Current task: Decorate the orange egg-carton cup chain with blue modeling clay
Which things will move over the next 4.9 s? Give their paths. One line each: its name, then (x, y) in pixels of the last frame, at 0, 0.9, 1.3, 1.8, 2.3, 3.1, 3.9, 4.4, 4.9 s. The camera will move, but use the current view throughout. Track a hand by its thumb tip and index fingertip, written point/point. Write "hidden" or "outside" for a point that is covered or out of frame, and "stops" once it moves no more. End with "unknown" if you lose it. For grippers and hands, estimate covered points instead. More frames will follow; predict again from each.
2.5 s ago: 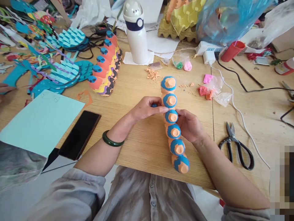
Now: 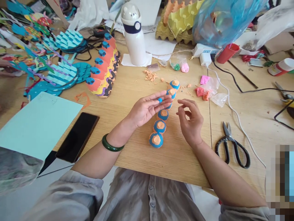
small lump of blue modeling clay: (160, 100) (173, 108) (171, 109) (172, 110) (172, 110) hidden hidden hidden hidden
left hand: (161, 102)/(168, 93) (175, 109)/(172, 109) (174, 107)/(171, 110) (174, 109)/(171, 111) (175, 108)/(170, 111) (166, 104)/(164, 107) (159, 102)/(162, 102) (169, 104)/(165, 111) (169, 103)/(163, 111)
right hand: (180, 108)/(176, 102) (172, 112)/(170, 112) (173, 113)/(170, 111) (173, 113)/(171, 112) (171, 113)/(170, 110) (174, 108)/(175, 109) (178, 104)/(177, 104) (174, 107)/(174, 106) (176, 111)/(171, 100)

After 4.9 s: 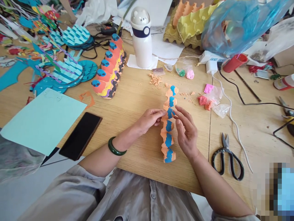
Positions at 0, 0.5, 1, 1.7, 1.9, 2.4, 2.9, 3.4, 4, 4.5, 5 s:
orange egg-carton cup chain with blue clay: (169, 122) (167, 122) (168, 122) (174, 123) (174, 124) (174, 125) (175, 123) (175, 125) stops
left hand: (171, 113)/(164, 119) (168, 110)/(159, 119) (170, 112)/(166, 119) (175, 117)/(169, 122) (175, 118)/(170, 121) (176, 119)/(171, 122) (173, 115)/(168, 121) (175, 120)/(172, 122) (176, 125)/(166, 124) (176, 119)/(170, 122) (173, 112)/(163, 123)
right hand: (177, 121)/(173, 111) (170, 124)/(167, 110) (176, 119)/(173, 108) (176, 114)/(172, 112) (177, 114)/(172, 112) (178, 113)/(174, 115) (177, 115)/(174, 111) (178, 113)/(176, 113) (173, 118)/(175, 116) (177, 114)/(177, 115) (176, 114)/(176, 116)

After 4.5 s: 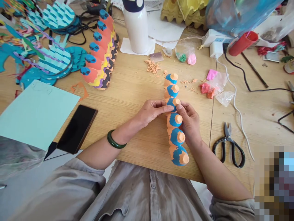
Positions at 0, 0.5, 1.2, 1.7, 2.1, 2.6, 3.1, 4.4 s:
small lump of blue modeling clay: hidden hidden hidden hidden hidden hidden (159, 101) (171, 108)
left hand: (176, 107)/(170, 111) (172, 100)/(162, 113) (176, 113)/(167, 114) (175, 112)/(170, 110) (175, 106)/(170, 111) (169, 102)/(163, 109) (158, 93)/(169, 88) (175, 103)/(173, 109)
right hand: (177, 102)/(177, 104) (176, 103)/(177, 105) (175, 105)/(178, 103) (180, 106)/(182, 105) (179, 105)/(179, 103) (175, 107)/(173, 101) (178, 108)/(175, 103) (173, 111)/(172, 109)

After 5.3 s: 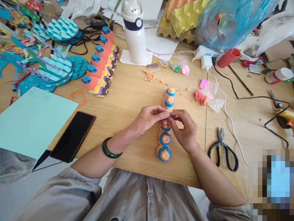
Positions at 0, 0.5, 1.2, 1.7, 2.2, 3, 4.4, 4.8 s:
orange egg-carton cup chain with blue clay: (166, 124) (166, 124) (167, 123) (167, 129) (172, 137) (170, 137) (173, 137) (174, 139)
small lump of blue modeling clay: (170, 115) (159, 107) hidden hidden (158, 116) (156, 115) hidden hidden
left hand: (172, 113)/(168, 115) (160, 106)/(161, 105) (163, 109)/(163, 108) (168, 108)/(165, 111) (173, 116)/(170, 119) (171, 114)/(169, 116) (172, 114)/(165, 118) (173, 119)/(165, 121)
right hand: (170, 118)/(168, 115) (176, 111)/(176, 111) (174, 109)/(173, 111) (177, 112)/(177, 108) (174, 115)/(172, 115) (171, 117)/(167, 114) (171, 111)/(169, 107) (171, 112)/(171, 109)

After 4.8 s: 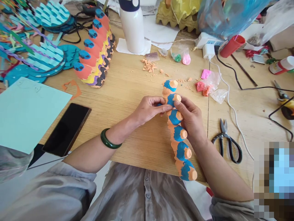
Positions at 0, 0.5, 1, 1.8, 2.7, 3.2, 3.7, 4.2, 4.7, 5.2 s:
orange egg-carton cup chain with blue clay: (177, 126) (178, 125) (175, 124) (173, 124) (173, 124) (174, 127) (171, 127) (172, 126) (172, 126) (177, 126)
left hand: (175, 108)/(166, 111) (174, 108)/(169, 110) (177, 105)/(165, 110) (172, 101)/(167, 107) (173, 100)/(166, 108) (174, 104)/(167, 109) (175, 109)/(163, 110) (172, 98)/(163, 110) (174, 99)/(163, 109) (173, 103)/(167, 109)
right hand: (173, 99)/(172, 97) (175, 98)/(173, 97) (174, 101)/(174, 93) (174, 102)/(174, 92) (172, 102)/(173, 93) (173, 100)/(172, 98) (174, 99)/(173, 97) (175, 98)/(172, 96) (176, 98)/(171, 99) (180, 96)/(171, 97)

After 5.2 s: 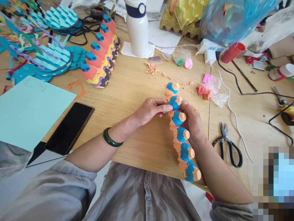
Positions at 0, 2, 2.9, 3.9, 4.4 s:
orange egg-carton cup chain with blue clay: (179, 128) (178, 127) (168, 130) (162, 123) (166, 125)
small lump of blue modeling clay: hidden hidden (155, 105) (153, 103) (166, 103)
left hand: (175, 106)/(169, 111) (175, 104)/(165, 113) (177, 111)/(163, 110) (171, 99)/(162, 105) (164, 105)/(176, 91)

